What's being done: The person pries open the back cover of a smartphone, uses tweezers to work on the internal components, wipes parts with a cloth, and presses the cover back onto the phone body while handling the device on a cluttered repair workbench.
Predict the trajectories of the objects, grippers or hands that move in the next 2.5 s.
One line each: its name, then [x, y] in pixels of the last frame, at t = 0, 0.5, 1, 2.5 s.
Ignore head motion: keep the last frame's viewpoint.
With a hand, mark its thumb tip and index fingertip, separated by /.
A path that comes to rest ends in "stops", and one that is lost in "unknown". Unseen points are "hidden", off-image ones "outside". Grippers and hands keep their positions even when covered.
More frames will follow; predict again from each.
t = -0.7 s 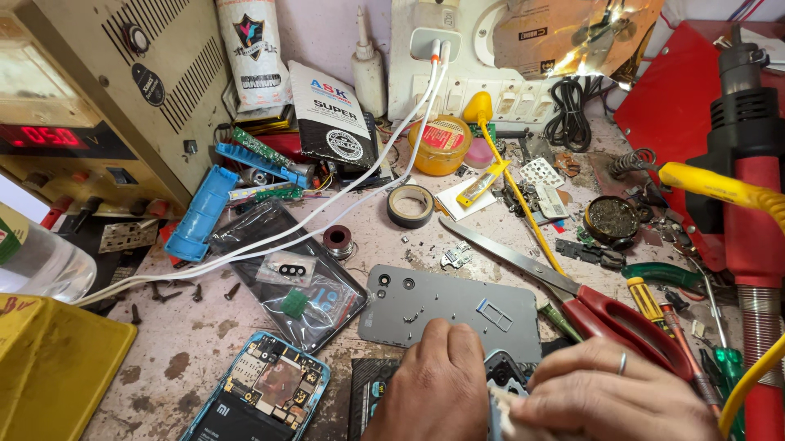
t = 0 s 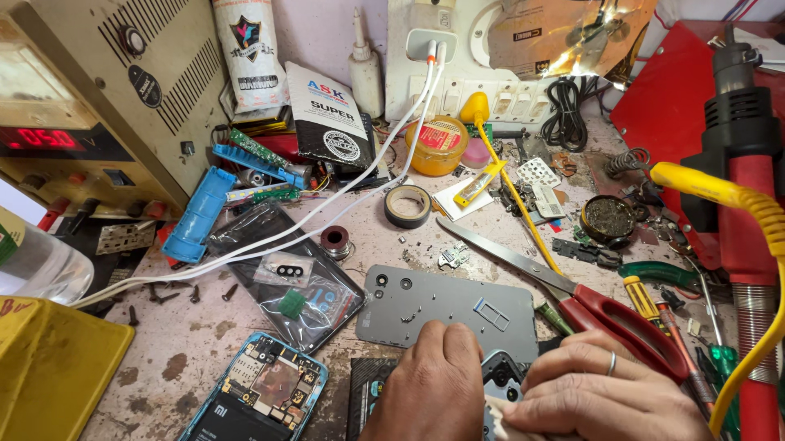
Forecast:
off-white cloth: [508, 420] [499, 425] [498, 426] [550, 419]
right hand: outside/[527, 416] outside/[522, 411] outside/[527, 410] [561, 439]/[538, 409]

